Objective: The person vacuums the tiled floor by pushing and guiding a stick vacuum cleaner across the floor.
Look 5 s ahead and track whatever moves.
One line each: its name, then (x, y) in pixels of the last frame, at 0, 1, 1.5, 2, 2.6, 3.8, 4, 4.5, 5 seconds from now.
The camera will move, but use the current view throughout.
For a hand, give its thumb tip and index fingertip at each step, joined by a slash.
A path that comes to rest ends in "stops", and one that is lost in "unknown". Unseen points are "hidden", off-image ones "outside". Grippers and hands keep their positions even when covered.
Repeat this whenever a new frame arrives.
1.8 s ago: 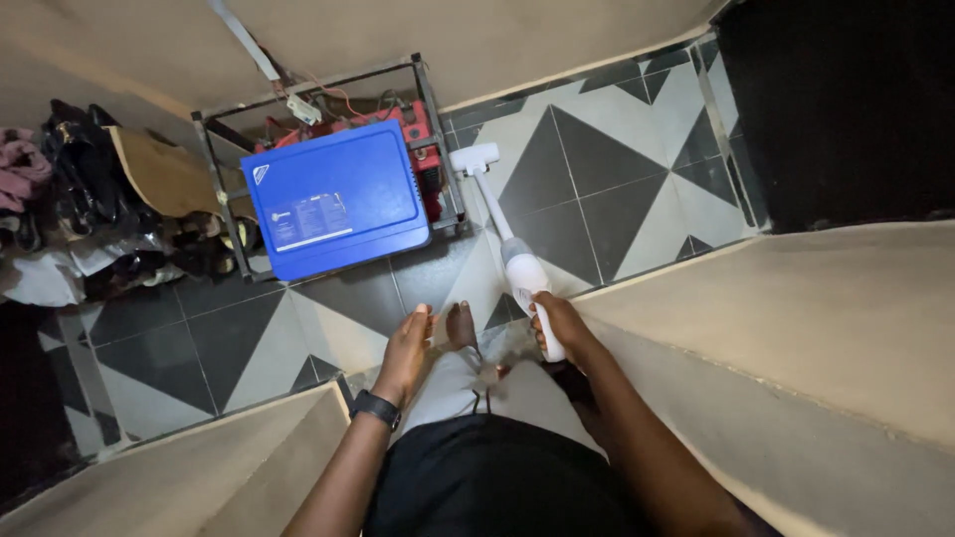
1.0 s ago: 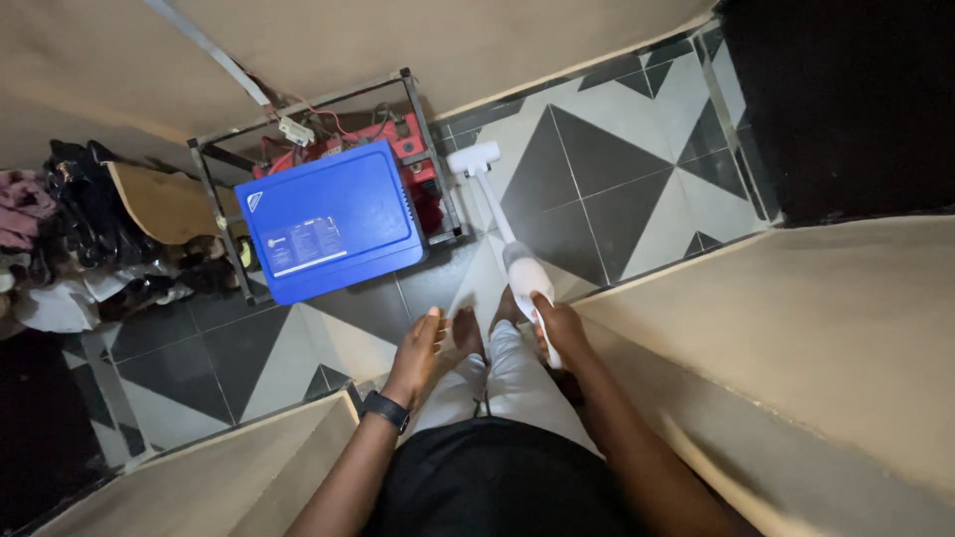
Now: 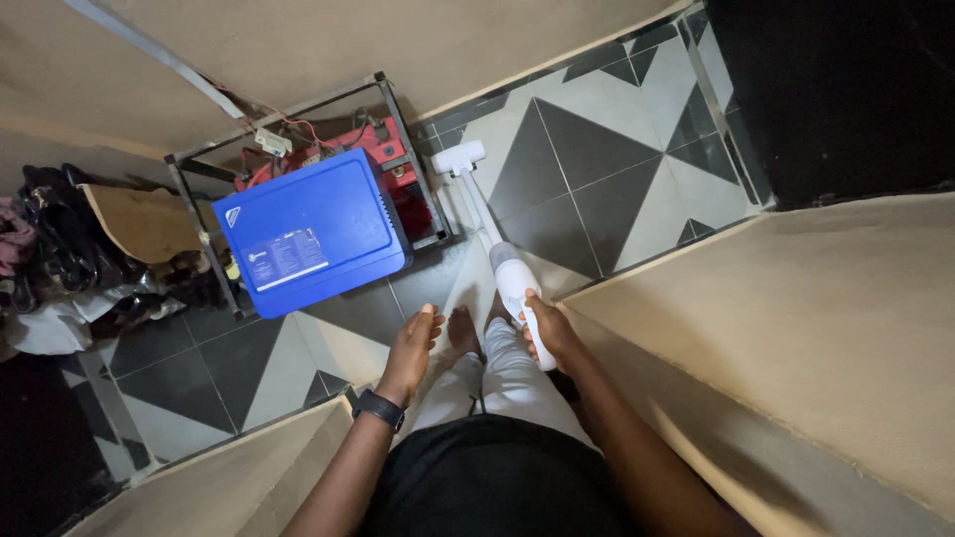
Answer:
white stick vacuum cleaner: (504, 255) (499, 258) (500, 259) (501, 259) (501, 260) (506, 273) (496, 254) (481, 220) (511, 273)
left hand: (426, 310)/(436, 309) (423, 310)/(435, 310) (423, 311)/(435, 310) (425, 312)/(436, 311) (426, 311)/(435, 311) (450, 305)/(460, 302) (450, 302)/(463, 298) (444, 308)/(454, 305) (441, 320)/(451, 314)
right hand: (531, 293)/(520, 320) (522, 304)/(517, 324) (521, 306)/(516, 326) (523, 307)/(517, 326) (519, 309)/(518, 327) (518, 342)/(522, 347) (501, 320)/(502, 324) (483, 277)/(489, 280) (525, 338)/(529, 344)

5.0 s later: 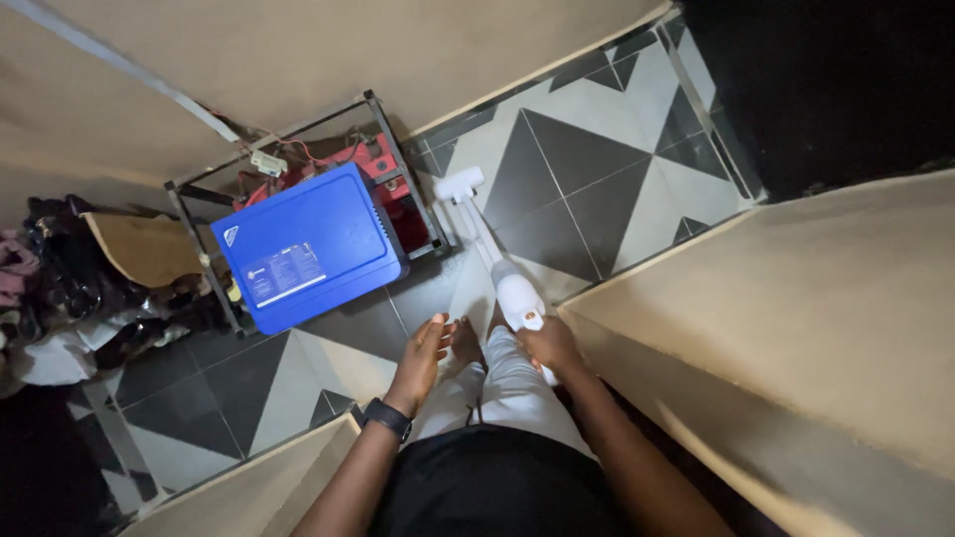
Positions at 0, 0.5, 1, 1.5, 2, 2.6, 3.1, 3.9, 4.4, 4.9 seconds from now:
white stick vacuum cleaner: (504, 273) (560, 348) (539, 289) (527, 220) (519, 233) (514, 239) (537, 173) (565, 223) (559, 184) (565, 122)
left hand: (436, 320)/(447, 316) (439, 326)/(452, 325) (448, 308)/(459, 308) (447, 297)/(458, 299) (445, 293)/(456, 296) (461, 277)/(469, 281) (470, 241)/(476, 249) (509, 214)/(516, 233) (497, 191)/(500, 204) (461, 180)/(470, 194)
right hand: (522, 335)/(527, 342) (585, 419)/(590, 428) (548, 355)/(550, 361) (519, 277)/(524, 278) (506, 297)/(509, 301) (493, 303)/(494, 306) (518, 227)/(521, 231) (556, 292)/(558, 299) (543, 238)/(541, 246) (538, 164)/(536, 168)

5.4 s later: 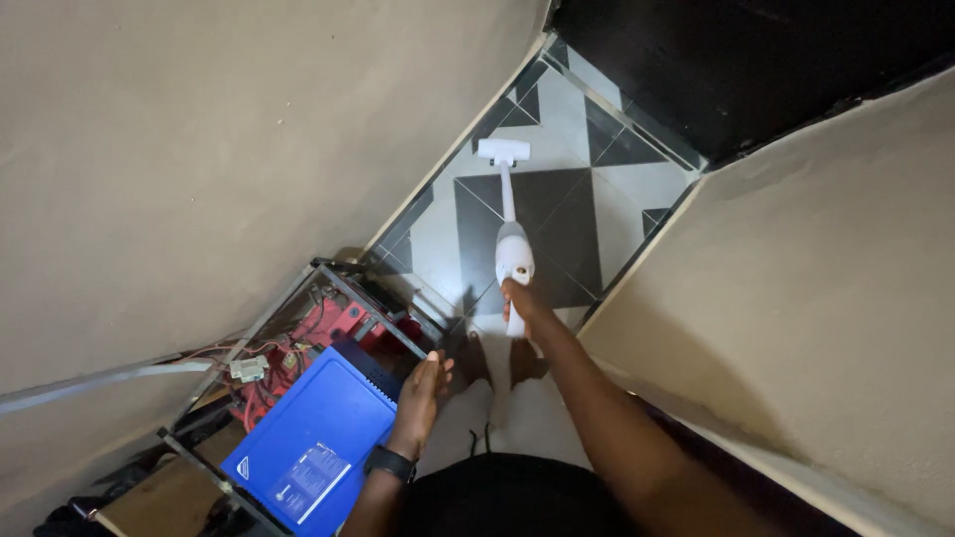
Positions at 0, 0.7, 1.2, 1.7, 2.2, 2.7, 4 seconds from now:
white stick vacuum cleaner: (510, 234) (500, 277) (528, 210) (554, 134) (570, 101) (583, 171) (618, 163)
left hand: (431, 357)/(443, 354) (450, 327)/(461, 328) (469, 285)/(478, 289) (482, 260)/(489, 264) (496, 235)/(496, 248) (507, 244)/(511, 252) (487, 258)/(491, 265)
right hand: (502, 287)/(505, 292) (478, 337)/(478, 341) (501, 261)/(503, 264) (531, 175)/(531, 179) (543, 136)/(543, 141) (563, 227)/(563, 232) (591, 202)/(592, 207)

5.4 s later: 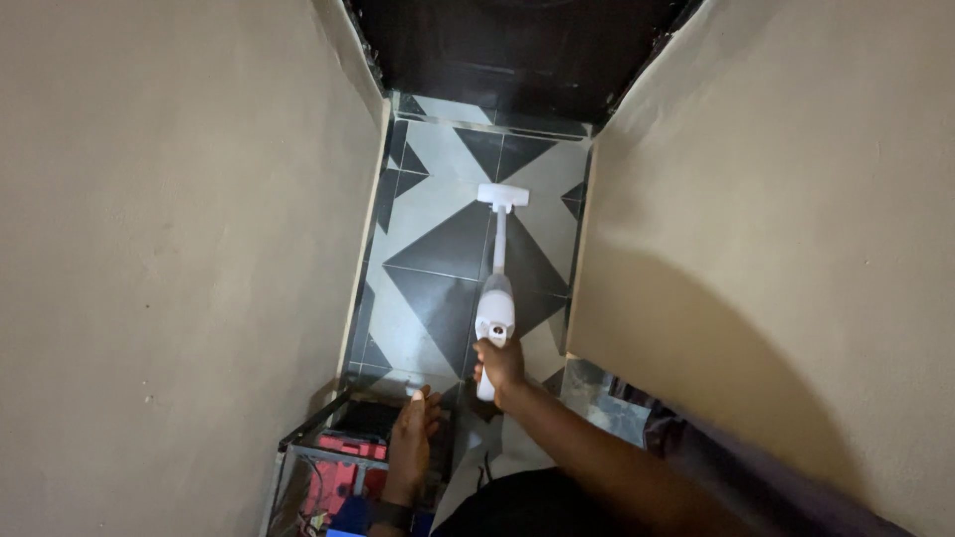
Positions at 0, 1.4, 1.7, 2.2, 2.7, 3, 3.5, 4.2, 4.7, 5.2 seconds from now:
white stick vacuum cleaner: (497, 286) (523, 223) (506, 251) (499, 250) (537, 187) (541, 186) (498, 235) (518, 197) (566, 168) (571, 195)
left hand: (415, 396)/(427, 389) (428, 215)/(440, 226) (418, 197)/(426, 211) (449, 197)/(456, 214) (485, 160)/(489, 177) (487, 169)/(489, 187) (499, 154)/(500, 172) (471, 140)/(469, 163) (473, 155)/(472, 178) (473, 160)/(472, 182)
right hand: (476, 345)/(481, 344) (518, 284)/(519, 294) (493, 315)/(493, 325) (470, 309)/(472, 321) (505, 228)/(506, 243) (506, 230)/(505, 244) (448, 291)/(455, 296) (478, 237)/(484, 253) (546, 218)/(560, 228) (553, 247)/(556, 265)

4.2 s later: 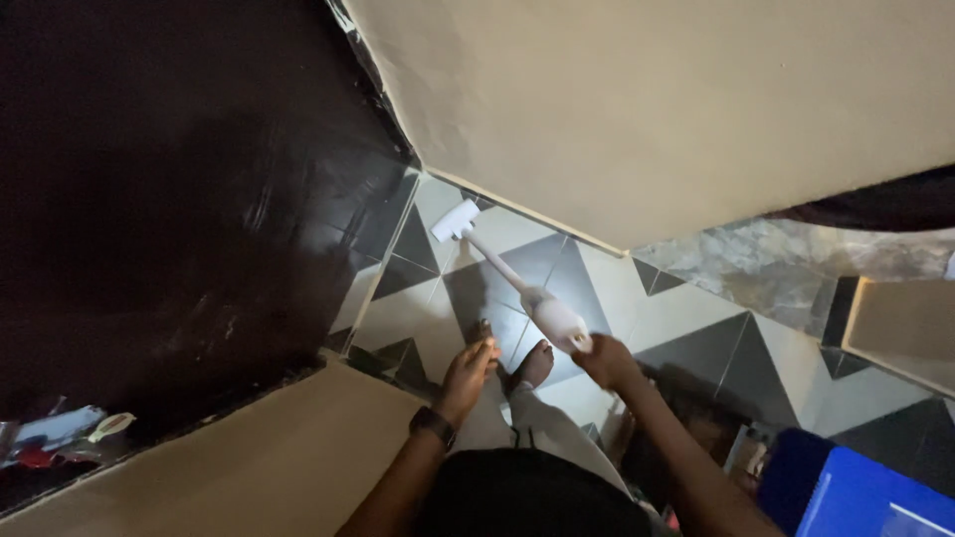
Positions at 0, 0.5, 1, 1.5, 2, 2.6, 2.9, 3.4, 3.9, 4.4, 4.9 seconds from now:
white stick vacuum cleaner: (534, 300) (517, 245) (544, 248) (659, 307) (651, 267) (572, 227) (563, 228) (629, 271) (703, 305) (647, 262) (631, 249)
left hand: (487, 344)/(497, 344) (505, 347)/(514, 346) (518, 353)/(523, 350) (561, 365)/(562, 361) (557, 364)/(558, 359) (539, 356)/(536, 350) (541, 351)/(541, 344) (567, 352)/(565, 349) (569, 359)/(570, 353) (575, 358)/(573, 353) (580, 352)/(578, 347)
right hand: (573, 355)/(583, 349) (566, 280)/(573, 267) (597, 282)/(609, 281) (740, 361)/(740, 346) (739, 305)/(741, 290) (632, 252)/(637, 242) (618, 257)/(620, 246) (699, 313)/(703, 302) (797, 358)/(800, 339) (721, 297)/(723, 283) (700, 278)/(702, 270)

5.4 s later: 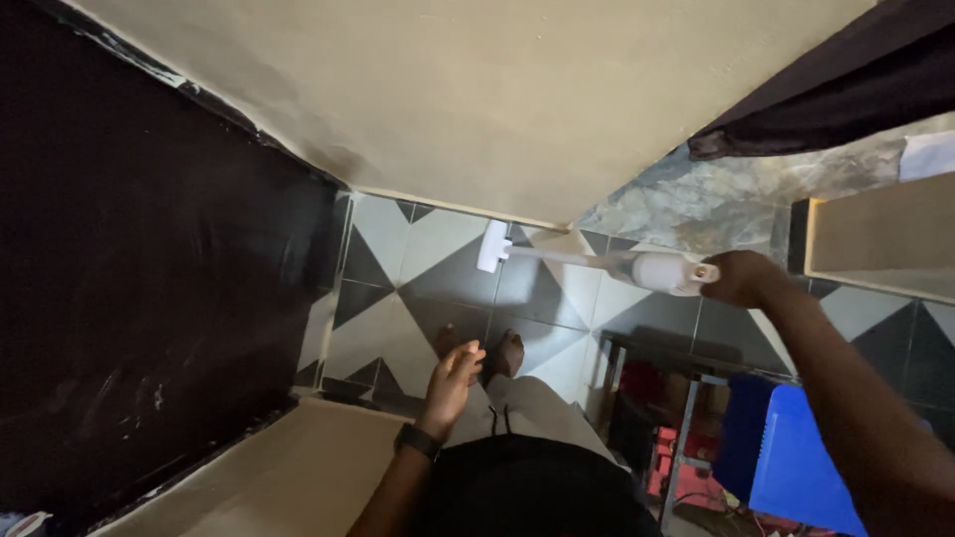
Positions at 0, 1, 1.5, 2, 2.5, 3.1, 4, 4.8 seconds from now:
white stick vacuum cleaner: (613, 264) (563, 252) (509, 250) (597, 271) (628, 344) (557, 338) (508, 337) (501, 395)
left hand: (469, 350)/(478, 343) (465, 360)/(474, 354) (466, 356)/(474, 352) (484, 341)/(488, 335) (503, 331)/(507, 327) (471, 326)/(479, 327) (417, 308)/(429, 308) (440, 320)/(450, 320)
right hand: (707, 290)/(705, 272) (649, 277)/(651, 261) (568, 277)/(580, 264) (683, 304)/(683, 287) (677, 417)/(686, 416) (559, 405)/(556, 424) (500, 405)/(503, 424) (478, 453)/(472, 465)

